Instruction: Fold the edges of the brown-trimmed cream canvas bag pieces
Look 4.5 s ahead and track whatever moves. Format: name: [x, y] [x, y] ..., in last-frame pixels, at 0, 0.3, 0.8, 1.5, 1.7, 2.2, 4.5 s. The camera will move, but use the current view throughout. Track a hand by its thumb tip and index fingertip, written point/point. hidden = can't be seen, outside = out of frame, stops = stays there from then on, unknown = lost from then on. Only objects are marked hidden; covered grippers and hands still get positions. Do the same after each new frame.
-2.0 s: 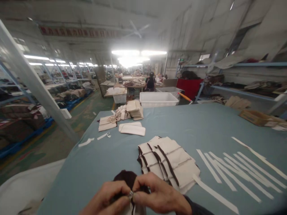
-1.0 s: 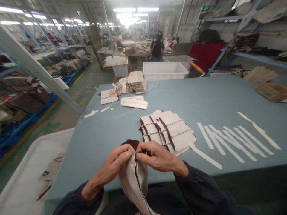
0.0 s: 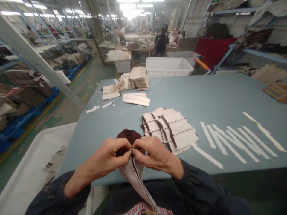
brown-trimmed cream canvas bag piece: [133, 167] [133, 167] [133, 174] [133, 178] [133, 179] [134, 179] [143, 168]
left hand: [130, 152]/[128, 157] [128, 151]/[131, 156] [123, 159]/[132, 161] [132, 162]/[126, 171] [132, 163]/[130, 170] [136, 156]/[128, 164] [132, 157]/[118, 162]
right hand: [135, 151]/[134, 154] [135, 150]/[135, 154] [133, 157]/[137, 159] [137, 163]/[136, 167] [139, 164]/[137, 167] [136, 160]/[145, 166] [157, 163]/[163, 156]

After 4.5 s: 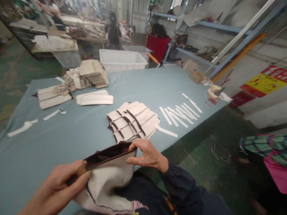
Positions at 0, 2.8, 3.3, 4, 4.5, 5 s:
brown-trimmed cream canvas bag piece: [108, 178] hidden [104, 151] [82, 164] [74, 168] [75, 168]
white fabric strip: [167, 131] [168, 127] [130, 128] [81, 149] [73, 157] [75, 156]
right hand: [124, 163]/[130, 153] [161, 123]/[160, 126] [131, 126]/[133, 134] [82, 150]/[94, 153] [75, 160]/[84, 162] [76, 155]/[86, 158]

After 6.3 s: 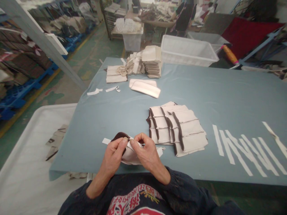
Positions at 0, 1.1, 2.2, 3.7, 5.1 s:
brown-trimmed cream canvas bag piece: [127, 153] [127, 160] [135, 160] [137, 175] [133, 213]
white fabric strip: [134, 145] [136, 170] [136, 179] [142, 196] outside
left hand: [127, 139]/[125, 150] [129, 149]/[127, 156] [129, 157]/[136, 162] [139, 174]/[134, 184] [143, 210]/[126, 206]
right hand: [132, 139]/[135, 145] [131, 143]/[133, 147] [133, 166]/[141, 163] [148, 172]/[147, 173] [151, 212]/[151, 208]

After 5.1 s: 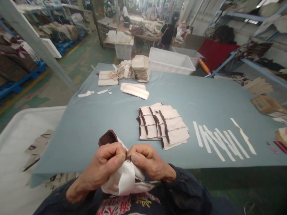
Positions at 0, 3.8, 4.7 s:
stack of brown-trimmed cream canvas pieces: [163, 124] [163, 124] [169, 121]
right hand: [130, 157]/[133, 167] [143, 154]/[143, 155] [168, 140]/[167, 144]

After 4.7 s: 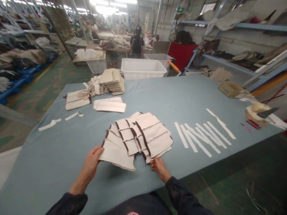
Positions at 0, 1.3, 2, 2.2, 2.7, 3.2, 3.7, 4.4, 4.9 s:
brown-trimmed cream canvas bag piece: [116, 152] [95, 182] [98, 192] [96, 194] [99, 193] stops
stack of brown-trimmed cream canvas pieces: [147, 134] [134, 140] stops
left hand: [106, 149]/[103, 153] [84, 193]/[87, 193] [87, 189]/[85, 196] [87, 192]/[86, 199] [89, 192]/[92, 195] [91, 183]/[91, 191] [89, 183]/[92, 188] [91, 185]/[90, 195] [90, 183]/[94, 191]
right hand: [152, 155]/[152, 160] [96, 197]/[101, 196] [84, 191]/[96, 186] [82, 191]/[96, 189] [88, 185]/[100, 185] [92, 180]/[98, 184] [92, 180]/[93, 181] [98, 182]/[97, 185] [98, 182]/[97, 184]

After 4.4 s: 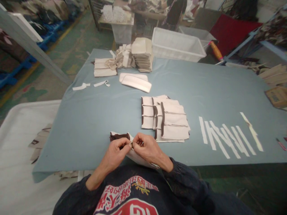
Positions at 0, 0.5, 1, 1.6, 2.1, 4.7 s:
brown-trimmed cream canvas bag piece: [133, 152] [133, 151] [135, 152] [129, 147] [128, 147] hidden
left hand: [131, 144]/[130, 152] [130, 143]/[132, 150] [132, 144]/[136, 147] [128, 140]/[129, 147] [128, 144]/[124, 151] unknown
right hand: [134, 144]/[134, 146] [134, 144]/[134, 146] [136, 142]/[136, 143] [134, 150]/[136, 150] [131, 153]/[133, 153] [205, 117]/[206, 117]

